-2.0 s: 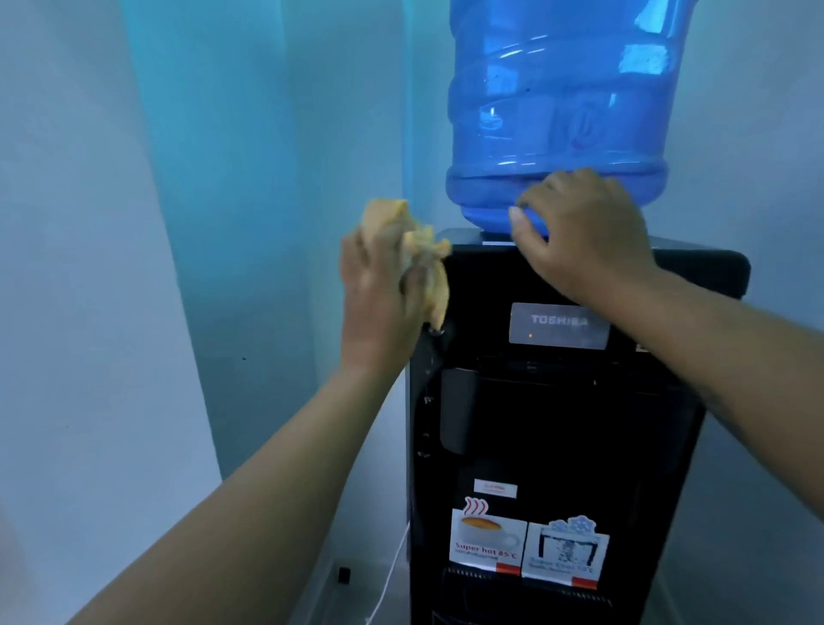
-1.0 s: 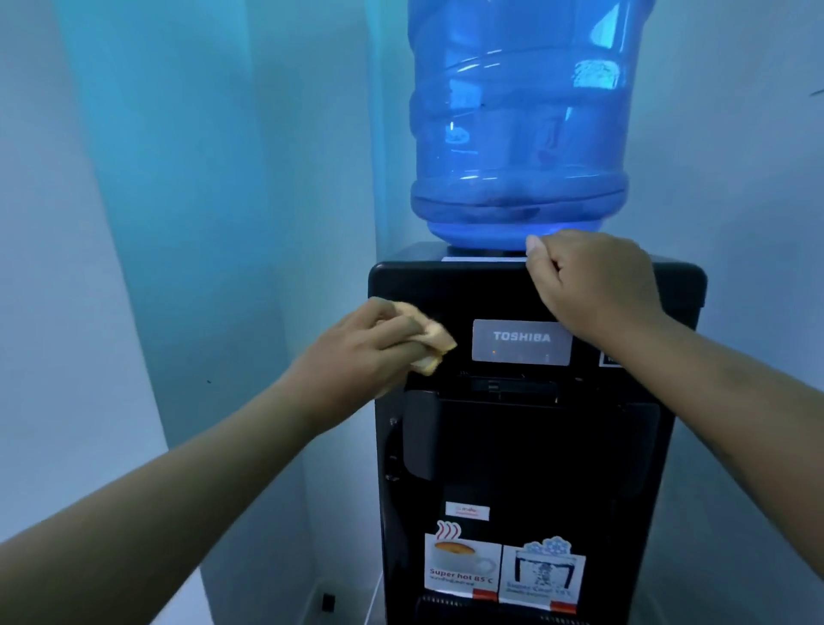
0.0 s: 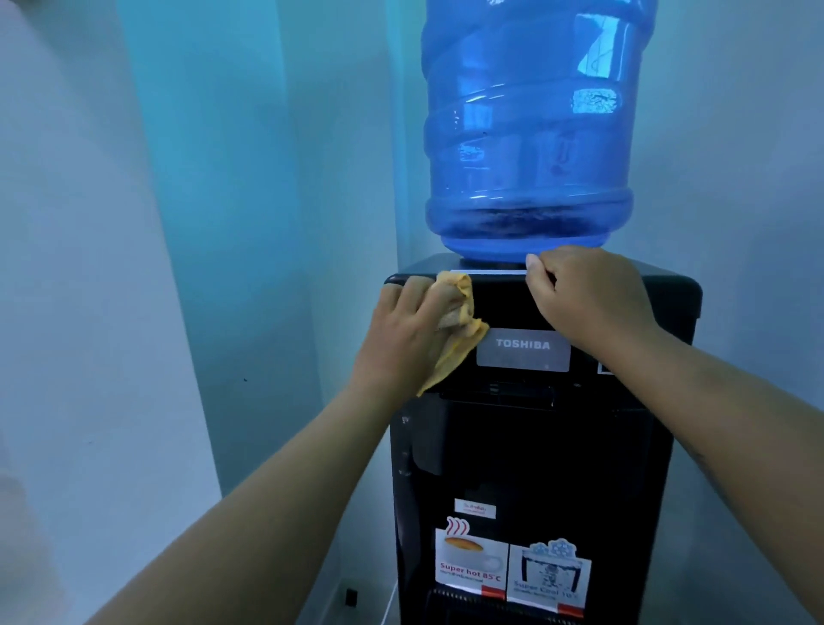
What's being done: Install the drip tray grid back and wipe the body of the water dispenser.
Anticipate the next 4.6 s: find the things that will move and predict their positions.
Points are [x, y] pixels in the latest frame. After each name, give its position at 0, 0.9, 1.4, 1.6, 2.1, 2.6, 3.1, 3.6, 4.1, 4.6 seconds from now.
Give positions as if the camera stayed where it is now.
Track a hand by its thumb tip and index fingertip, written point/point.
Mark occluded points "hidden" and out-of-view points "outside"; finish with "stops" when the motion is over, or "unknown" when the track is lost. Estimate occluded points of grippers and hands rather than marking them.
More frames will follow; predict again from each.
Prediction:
yellow rag: [453, 329] [493, 307] [580, 299] [487, 299] [411, 334] [408, 359] [411, 357] [412, 350] [425, 457] [422, 512]
left hand: [461, 313]/[454, 297] [499, 293]/[479, 269] [566, 283]/[539, 278] [499, 290]/[469, 269] [426, 324]/[384, 313] [412, 350]/[401, 360] [411, 348]/[402, 358] [410, 345]/[409, 349] [414, 444]/[407, 441] [419, 501]/[406, 498]
right hand: [537, 254]/[563, 293] [534, 279]/[539, 261] [638, 257]/[645, 287] [639, 259]/[644, 283] [511, 359]/[521, 340] [507, 356]/[529, 361] [505, 363]/[534, 372] [501, 345]/[527, 354] [500, 341]/[526, 348] [502, 339]/[528, 344]

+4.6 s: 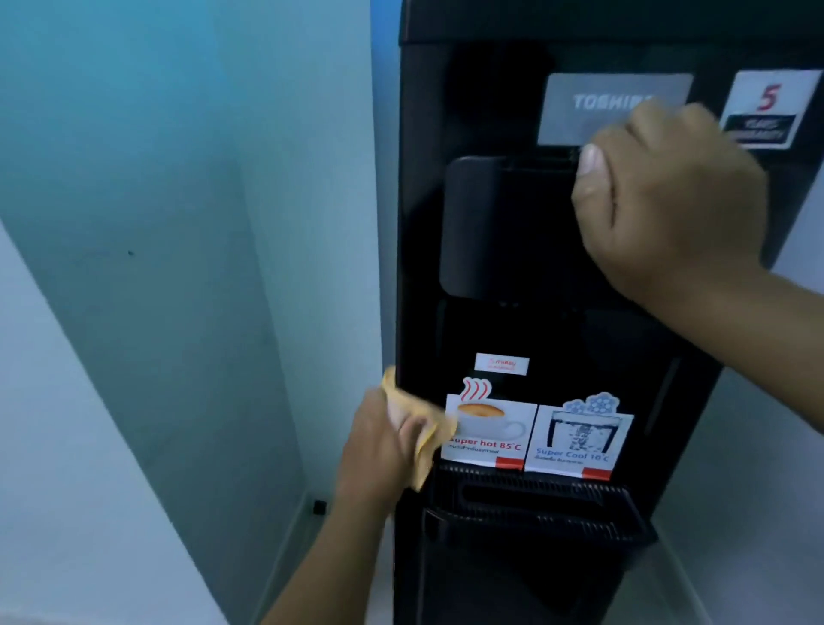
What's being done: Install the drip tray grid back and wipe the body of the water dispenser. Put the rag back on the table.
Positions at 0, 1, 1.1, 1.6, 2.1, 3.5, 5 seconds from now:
yellow rag: [420, 427] [611, 466] [635, 477] [436, 367] [407, 169] outside [693, 243]
left hand: [416, 414]/[396, 411] [592, 466]/[640, 452] [613, 467]/[659, 466] [451, 378]/[443, 328] [409, 152]/[360, 53] outside [388, 47]/[355, 57]
right hand: [602, 141]/[628, 163] [605, 148]/[617, 163] [605, 152]/[615, 166] [607, 150]/[621, 172] [638, 208]/[638, 225] outside outside

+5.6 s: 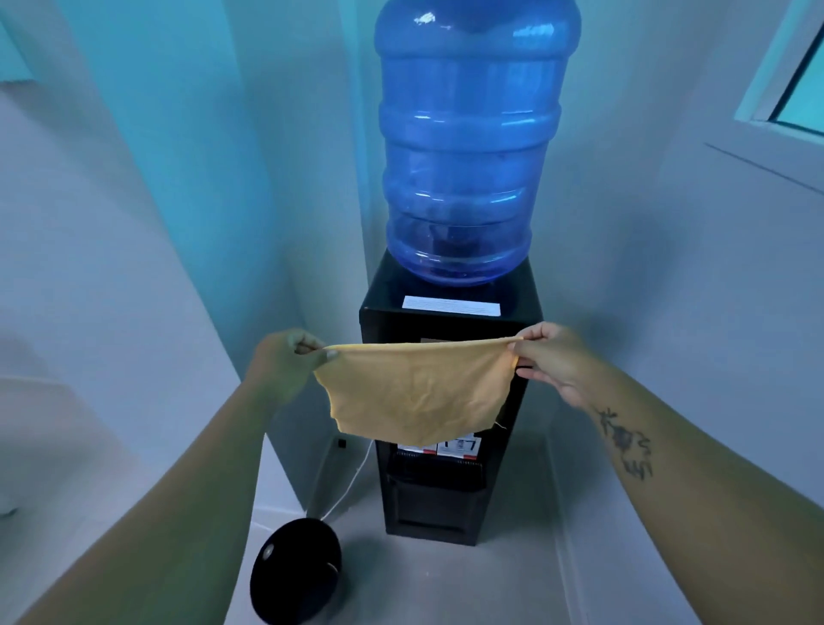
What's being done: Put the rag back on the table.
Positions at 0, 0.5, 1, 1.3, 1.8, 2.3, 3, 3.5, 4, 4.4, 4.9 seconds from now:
yellow rag: [420, 389] [295, 381] [50, 445] outside outside outside outside outside outside outside outside
right hand: [509, 346]/[513, 342] [386, 330]/[385, 322] [134, 340]/[138, 338] outside outside outside outside outside outside outside outside

